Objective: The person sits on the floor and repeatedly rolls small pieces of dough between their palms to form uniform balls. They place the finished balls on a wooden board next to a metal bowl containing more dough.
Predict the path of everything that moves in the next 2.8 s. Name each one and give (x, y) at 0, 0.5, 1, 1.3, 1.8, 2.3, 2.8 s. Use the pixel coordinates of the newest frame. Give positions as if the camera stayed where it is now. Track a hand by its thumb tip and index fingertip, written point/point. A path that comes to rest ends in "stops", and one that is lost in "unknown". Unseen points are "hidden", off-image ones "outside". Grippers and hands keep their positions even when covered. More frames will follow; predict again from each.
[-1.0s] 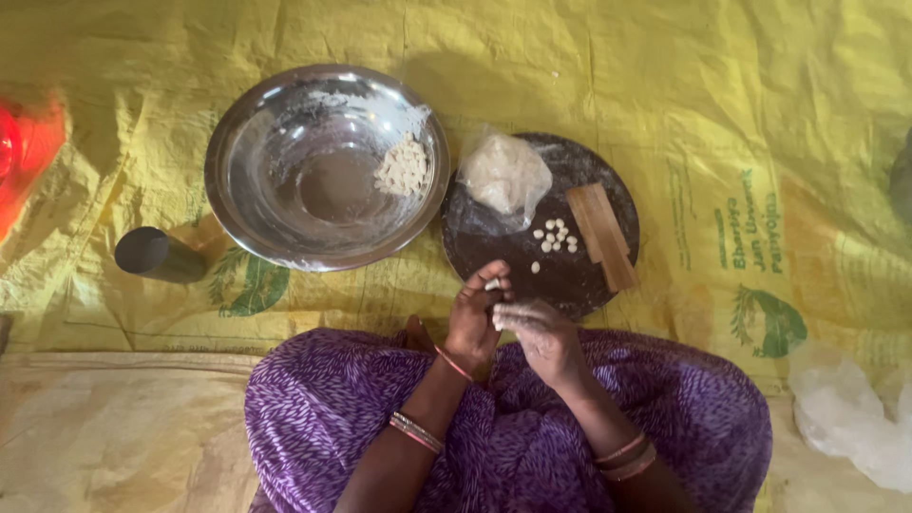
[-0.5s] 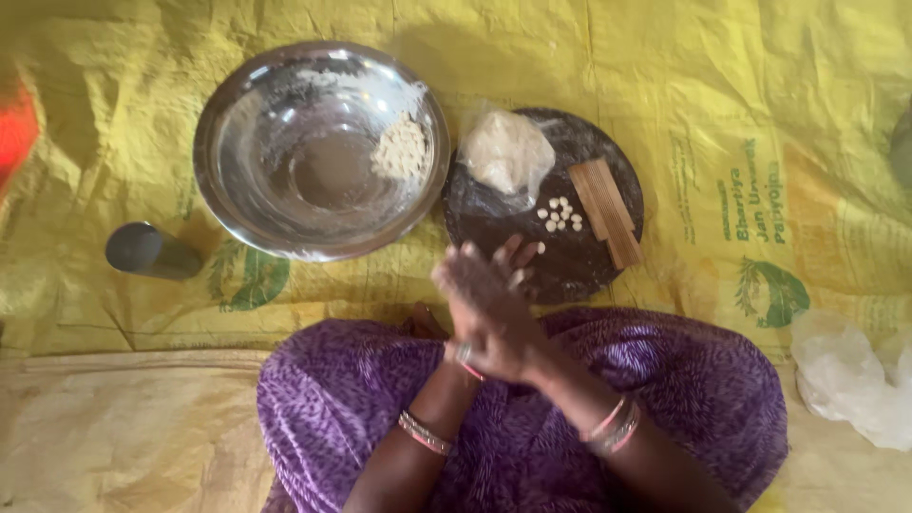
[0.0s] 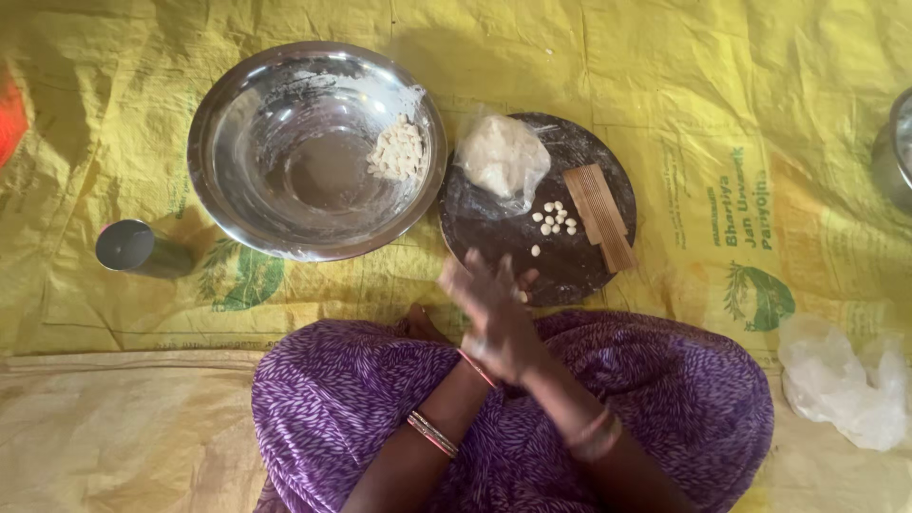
small dough ball: hidden hidden (488, 279) hidden hidden hidden (557, 259)
left hand: (448, 320)/(465, 259) (451, 279)/(499, 265) (476, 262)/(485, 256) (518, 295)/(559, 298) (478, 267)/(511, 244) (440, 275)/(479, 252) (430, 271)/(469, 249)
right hand: (470, 323)/(453, 268) (501, 307)/(487, 270) (585, 271)/(583, 261) (543, 292)/(533, 260) (514, 312)/(507, 270) (499, 328)/(483, 301) (600, 241)/(597, 231)

